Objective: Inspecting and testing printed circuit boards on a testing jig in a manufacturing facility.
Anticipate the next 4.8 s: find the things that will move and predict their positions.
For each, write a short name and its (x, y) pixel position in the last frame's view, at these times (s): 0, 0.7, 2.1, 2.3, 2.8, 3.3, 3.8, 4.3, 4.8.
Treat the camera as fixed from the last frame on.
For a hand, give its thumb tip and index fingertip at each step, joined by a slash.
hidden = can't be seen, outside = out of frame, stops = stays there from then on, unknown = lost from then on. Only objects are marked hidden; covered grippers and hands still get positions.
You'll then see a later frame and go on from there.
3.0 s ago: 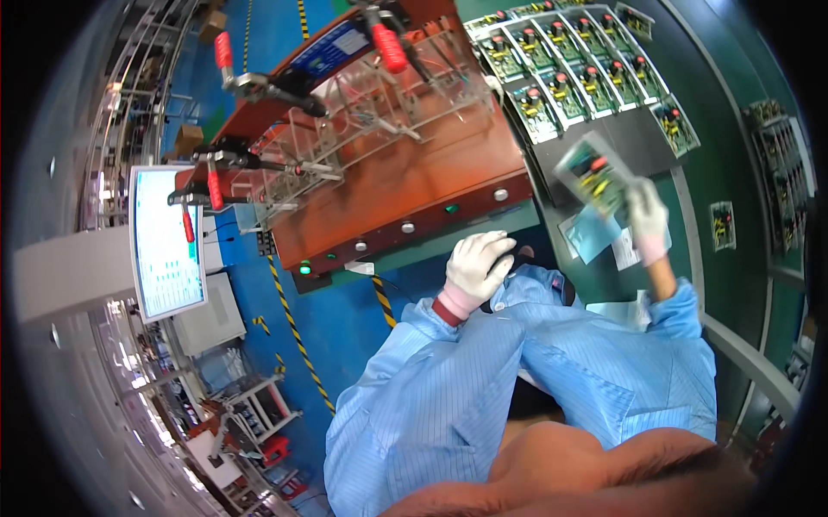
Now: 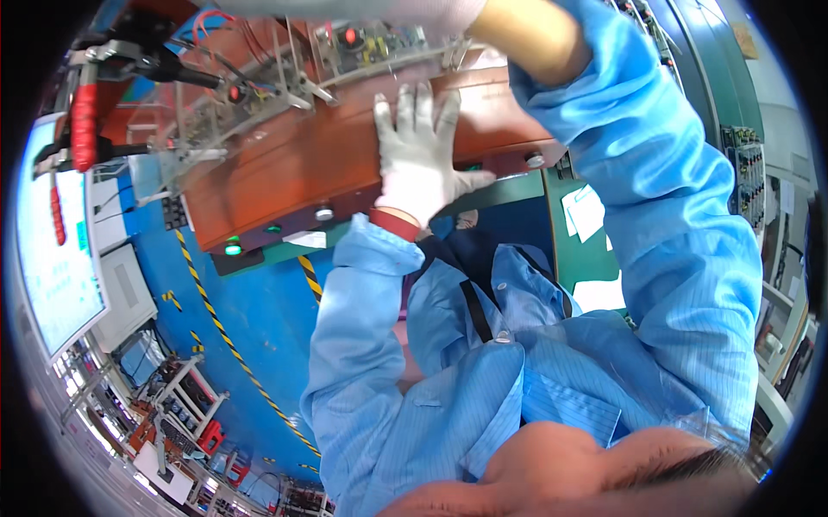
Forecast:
green circuit board: hidden hidden (115, 203) (127, 192) (201, 252) (511, 349) (585, 371) (594, 378) hidden
red-handled toggle clamp: (58, 174) (58, 174) (52, 144) (85, 80) hidden hidden hidden hidden hidden
left hand: (469, 150)/(443, 92) (449, 185)/(431, 120) (305, 208)/(288, 166) (250, 156)/(241, 126) (236, 197)/(233, 171) (448, 261)/(449, 233) (524, 293)/(524, 274) (509, 249)/(508, 236) (409, 254)/(402, 242)
right hand: (233, 4)/outside (599, 160)/(589, 148) unknown

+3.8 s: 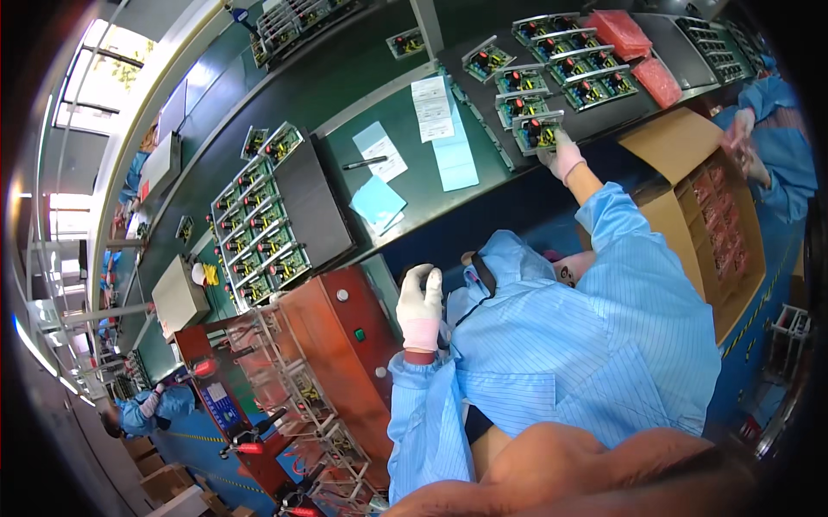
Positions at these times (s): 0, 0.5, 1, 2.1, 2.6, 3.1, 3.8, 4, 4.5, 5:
green circuit board: (282, 142) (282, 142) (288, 133) (403, 466) (383, 480) (366, 476) (363, 480) (364, 481) (372, 480) hidden
left hand: (435, 275)/(429, 270) (413, 286)/(410, 282) (430, 356)/(428, 356) (442, 437)/(421, 446) (410, 433)/(389, 447) (397, 442)/(377, 451) (393, 447)/(375, 457) (393, 448)/(375, 458) (388, 456)/(374, 462) (354, 462)/(346, 461)
right hand: (550, 130)/(542, 129) (476, 183)/(493, 203) (300, 112)/(294, 103) (388, 434)/(380, 432) (385, 448)/(372, 456) outside (334, 404)/(349, 396) (335, 398)/(352, 390) (338, 384)/(357, 375) (331, 380)/(353, 368)

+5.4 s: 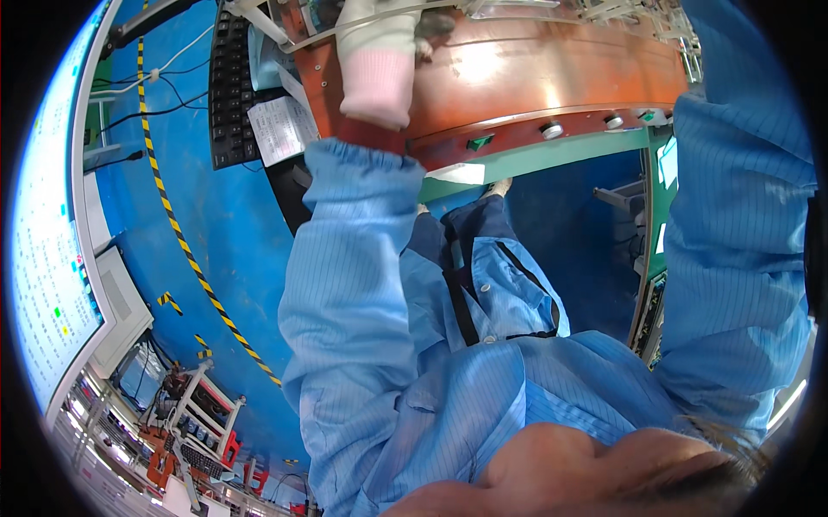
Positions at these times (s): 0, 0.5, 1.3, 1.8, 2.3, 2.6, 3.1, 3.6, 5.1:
small metal test pin: hidden hidden hidden hidden hidden hidden (475, 137) (499, 181) (525, 222)
left hand: outside outside outside outside outside (399, 4)/outside (446, 153)/(460, 126) (480, 201)/(481, 168) (511, 225)/(511, 198)
right hand: (582, 42)/(553, 64) (579, 54)/(550, 68) (561, 59)/(533, 62) (547, 59)/(523, 55) (551, 52)/(528, 43) (552, 28)/(524, 16) (491, 146)/(481, 167) (512, 196)/(500, 208) (555, 224)/(522, 254)

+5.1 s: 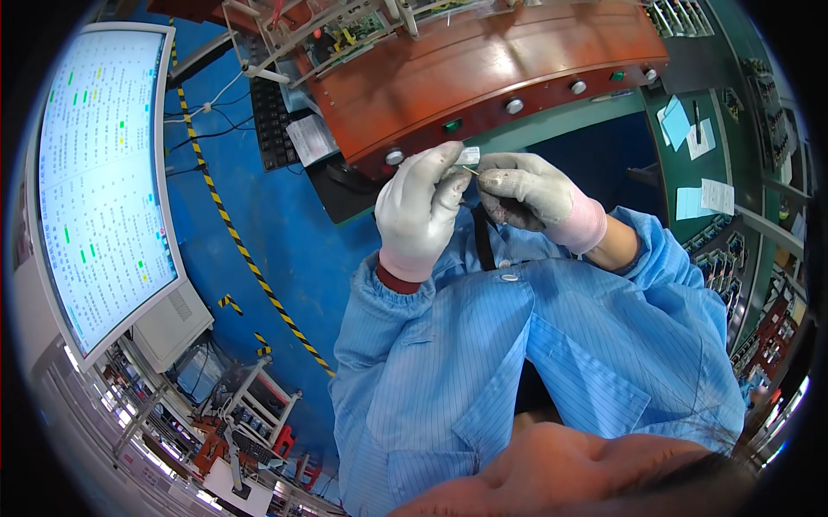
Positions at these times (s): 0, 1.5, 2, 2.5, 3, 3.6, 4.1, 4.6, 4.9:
left hand: (467, 177)/(458, 155) (470, 182)/(463, 163) (469, 185)/(467, 167) (460, 176)/(460, 170) (467, 186)/(458, 165) (473, 194)/(471, 167) (470, 186)/(468, 159) (424, 107)/(426, 95) (382, 39)/(382, 28)
right hand: (484, 165)/(477, 197) (485, 170)/(485, 202) (482, 174)/(463, 177) (481, 188)/(477, 197) (483, 188)/(482, 195) (491, 183)/(481, 189) (496, 176)/(490, 185) (459, 97)/(455, 103) (471, 68)/(466, 73)

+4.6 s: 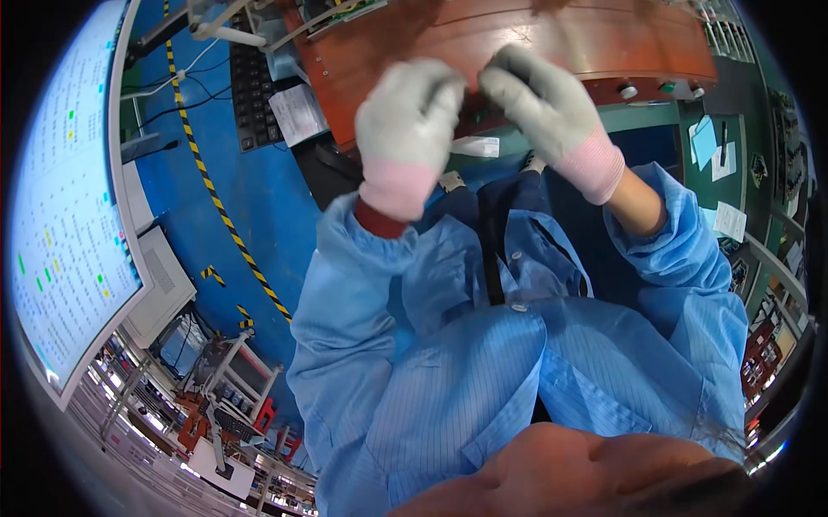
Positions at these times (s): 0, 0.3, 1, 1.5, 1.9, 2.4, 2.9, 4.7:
left hand: (448, 90)/(452, 74) outside outside outside outside outside (389, 35)/(382, 5) (440, 45)/(404, 6)
right hand: (496, 84)/(489, 90) (514, 48)/(503, 52) (520, 41)/(506, 48) (522, 41)/(508, 48) (522, 41)/(508, 45) (519, 44)/(505, 47) outside unknown

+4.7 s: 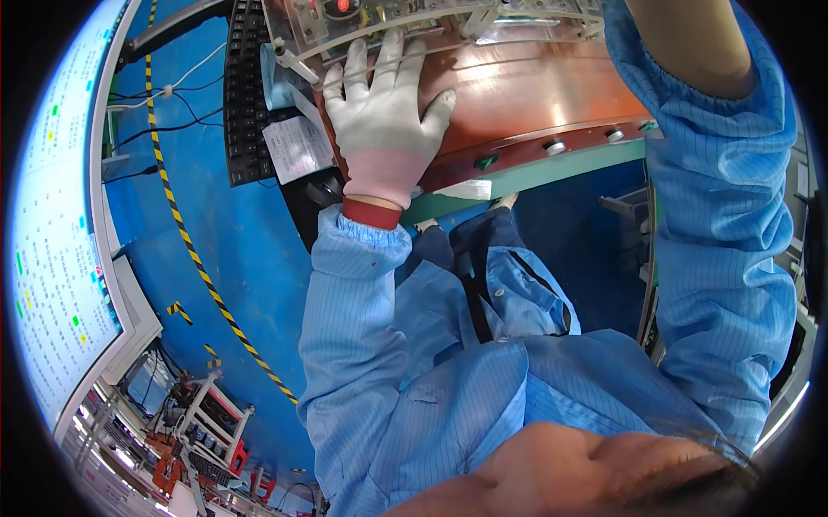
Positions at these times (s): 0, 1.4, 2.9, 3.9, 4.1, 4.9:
green circuit board: (362, 13) (382, 11) (382, 11) hidden hidden hidden
left hand: (448, 90)/(418, 47) (465, 120)/(437, 69) (469, 149)/(452, 76) (626, 231)/(639, 210) (668, 253)/(675, 238) (687, 289)/(704, 278)

